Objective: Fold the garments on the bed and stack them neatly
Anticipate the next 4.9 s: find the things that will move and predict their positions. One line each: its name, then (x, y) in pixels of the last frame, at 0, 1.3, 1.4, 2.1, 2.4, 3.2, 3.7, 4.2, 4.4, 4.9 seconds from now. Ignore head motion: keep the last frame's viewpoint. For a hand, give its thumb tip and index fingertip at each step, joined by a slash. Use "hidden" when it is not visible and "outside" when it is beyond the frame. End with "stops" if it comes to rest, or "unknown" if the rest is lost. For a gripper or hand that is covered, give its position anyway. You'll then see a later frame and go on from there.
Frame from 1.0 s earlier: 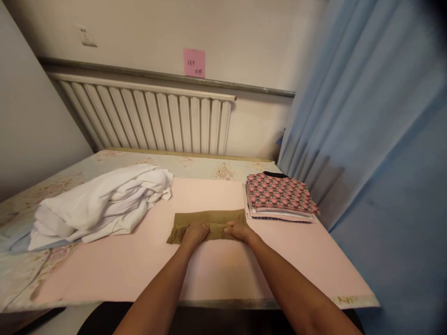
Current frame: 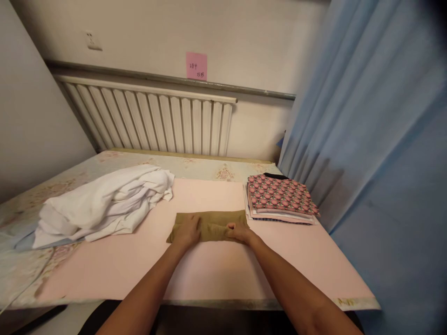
olive green garment: (212, 226) (210, 244) (210, 244) (210, 250) stops
left hand: (198, 228)/(202, 221) (201, 270)/(204, 256) (198, 272)/(207, 257) (203, 270)/(211, 262) (208, 255)/(208, 239) (185, 252)/(180, 239) (185, 252)/(180, 239) (184, 252)/(179, 239) (184, 252)/(180, 238) (178, 246)/(173, 235)

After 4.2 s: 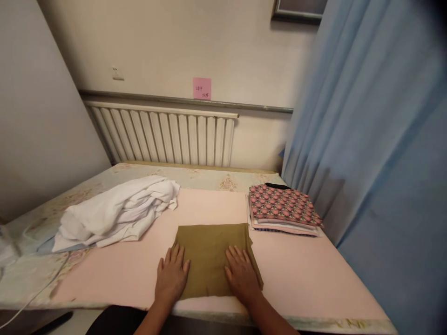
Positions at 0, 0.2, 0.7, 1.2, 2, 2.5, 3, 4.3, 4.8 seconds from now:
olive green garment: (212, 259) (211, 259) (213, 258) (211, 258) (263, 195) (288, 188) (282, 200) (284, 206) (284, 206)
left hand: (186, 260)/(182, 247) (186, 260)/(183, 247) (181, 254)/(176, 243) (184, 242)/(182, 250) (236, 190)/(234, 183) (262, 183)/(261, 178) (261, 195)/(259, 191) (173, 234)/(170, 237) (113, 226)/(99, 219)
right hand: (228, 267)/(225, 252) (228, 267)/(225, 251) (251, 251)/(248, 238) (244, 239)/(244, 245) (291, 186)/(287, 182) (312, 184)/(310, 183) (307, 198)/(307, 193) (238, 249)/(233, 241) unknown

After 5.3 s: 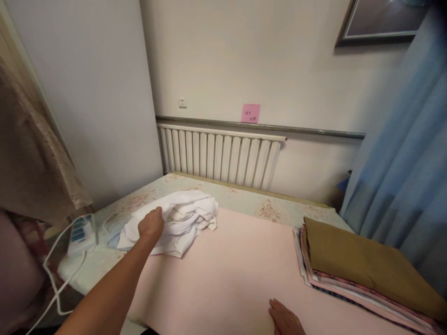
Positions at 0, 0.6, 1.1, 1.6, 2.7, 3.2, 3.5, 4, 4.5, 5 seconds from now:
white collared shirt: (162, 214) (177, 225) (192, 265) (205, 285) (214, 300) outside (273, 316) (263, 276) (264, 290) (256, 292)
left hand: (156, 215)/(161, 214) (204, 247)/(209, 247) (241, 304)/(245, 307) outside/(219, 329) outside/(181, 334) unknown
right hand: (279, 322)/(267, 310) (278, 324)/(268, 310) (257, 314)/(249, 310) unknown

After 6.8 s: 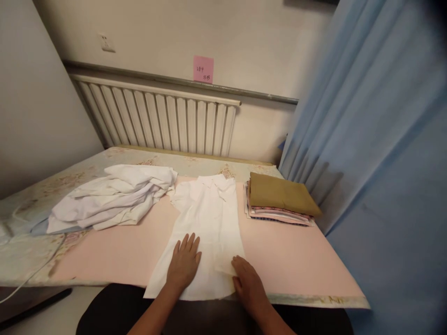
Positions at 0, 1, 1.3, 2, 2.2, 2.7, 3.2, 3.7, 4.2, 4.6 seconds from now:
right hand: (240, 277)/(231, 262) (250, 275)/(238, 266) (256, 278)/(245, 273) (258, 277)/(244, 267) (256, 278)/(243, 267) (254, 273)/(250, 255) (258, 279)/(249, 264) (249, 280)/(238, 261) (239, 277)/(228, 263) (233, 273)/(229, 261)

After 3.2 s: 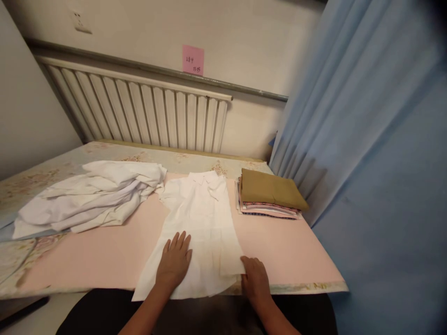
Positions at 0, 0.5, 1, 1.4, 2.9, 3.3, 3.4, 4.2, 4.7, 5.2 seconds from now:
white collared shirt: (198, 233) (198, 233) (197, 232) (196, 232) (195, 214) (195, 215) (196, 216) (196, 218) (196, 225) (194, 228)
right hand: (249, 272)/(241, 259) (241, 274)/(230, 256) (231, 273)/(220, 260) (224, 269)/(220, 258) (200, 191)/(202, 183) (208, 184)/(208, 180) (209, 186)/(210, 180) (222, 212)/(221, 216) (224, 258)/(218, 252) (227, 249)/(225, 251)

